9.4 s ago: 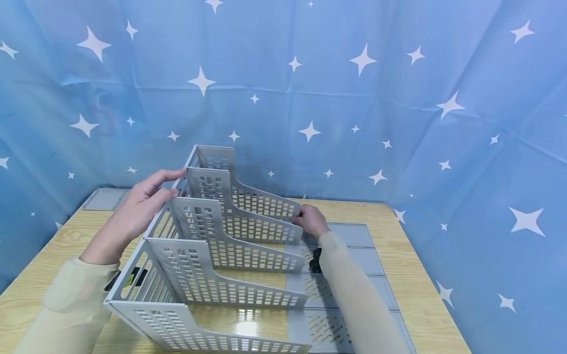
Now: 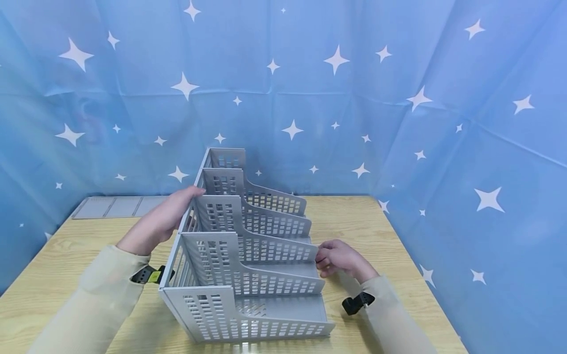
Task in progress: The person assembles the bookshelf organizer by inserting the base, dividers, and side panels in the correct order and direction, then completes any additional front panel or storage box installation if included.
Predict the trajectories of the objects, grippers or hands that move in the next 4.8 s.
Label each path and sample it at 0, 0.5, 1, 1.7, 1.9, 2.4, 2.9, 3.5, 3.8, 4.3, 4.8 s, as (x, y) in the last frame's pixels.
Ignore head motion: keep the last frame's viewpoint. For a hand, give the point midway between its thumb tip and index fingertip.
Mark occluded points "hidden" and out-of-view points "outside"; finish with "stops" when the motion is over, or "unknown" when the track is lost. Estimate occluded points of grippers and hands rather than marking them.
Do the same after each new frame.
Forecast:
gray file organizer with perforated dividers: (244, 254) (225, 242) (255, 234) (266, 235) (266, 233) (264, 225) (266, 235) (268, 243) stops
large gray back panel: (270, 280) (272, 252) (304, 226) (302, 199) (300, 196) (288, 181) (269, 188) (268, 194) stops
right hand: (322, 256) (334, 249) (363, 208) (359, 178) (359, 173) (349, 154) (335, 155) (320, 162) stops

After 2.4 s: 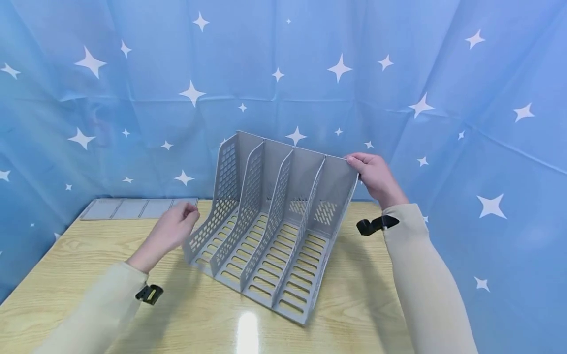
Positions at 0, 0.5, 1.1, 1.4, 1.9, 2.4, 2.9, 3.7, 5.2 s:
gray file organizer with perforated dividers: (268, 228) (269, 238) (270, 246) stops
large gray back panel: (291, 185) (273, 191) (272, 198) stops
left hand: (205, 210) (215, 147) (243, 159) (248, 156) (250, 155) (246, 156) (247, 155) (250, 156) (262, 171)
right hand: (351, 159) (338, 160) (322, 166) (319, 164) (320, 162) (321, 164) (321, 166) (321, 158) (305, 172)

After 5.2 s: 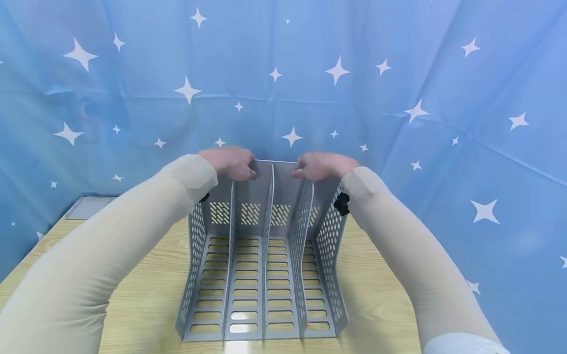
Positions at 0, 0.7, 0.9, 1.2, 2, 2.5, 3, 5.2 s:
gray file organizer with perforated dividers: (263, 247) (263, 247) (264, 247) (264, 247) (264, 245) (266, 242) (269, 243) (298, 254)
large gray back panel: (267, 199) (266, 200) (266, 200) (266, 199) (267, 199) (268, 195) (272, 197) (352, 224)
left hand: (258, 172) (257, 170) (257, 170) (259, 172) (261, 165) (221, 160) (214, 194) unknown
right hand: (301, 173) (302, 175) (300, 175) (303, 178) (304, 175) (308, 166) (341, 163) (358, 194)

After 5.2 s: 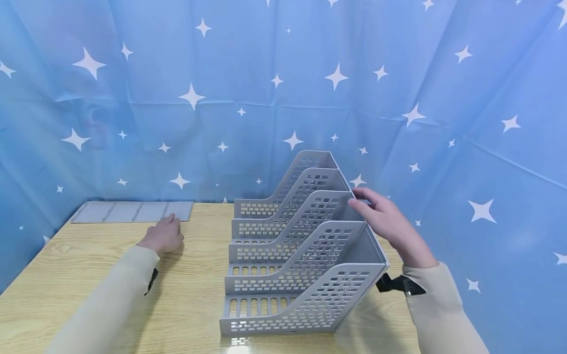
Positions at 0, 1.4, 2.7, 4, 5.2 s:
narrow gray front panel: (133, 211) (183, 254) (213, 242) (216, 240) (224, 239)

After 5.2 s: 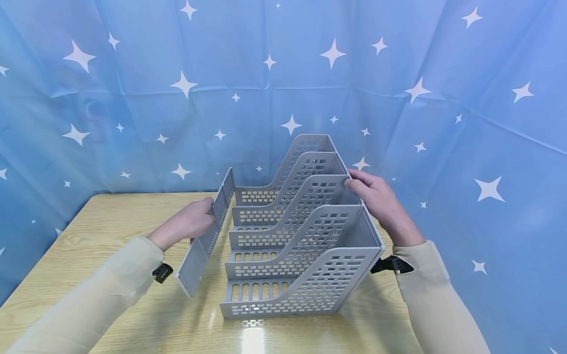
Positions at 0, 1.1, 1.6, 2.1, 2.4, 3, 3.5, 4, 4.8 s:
narrow gray front panel: (209, 230) (220, 233) (222, 233) (226, 234) (226, 234) (227, 236) (228, 240) (229, 244) (229, 248)
left hand: (221, 214) (233, 215) (234, 216) (235, 220) (237, 217) (238, 183) (241, 187) (242, 191) (243, 199)

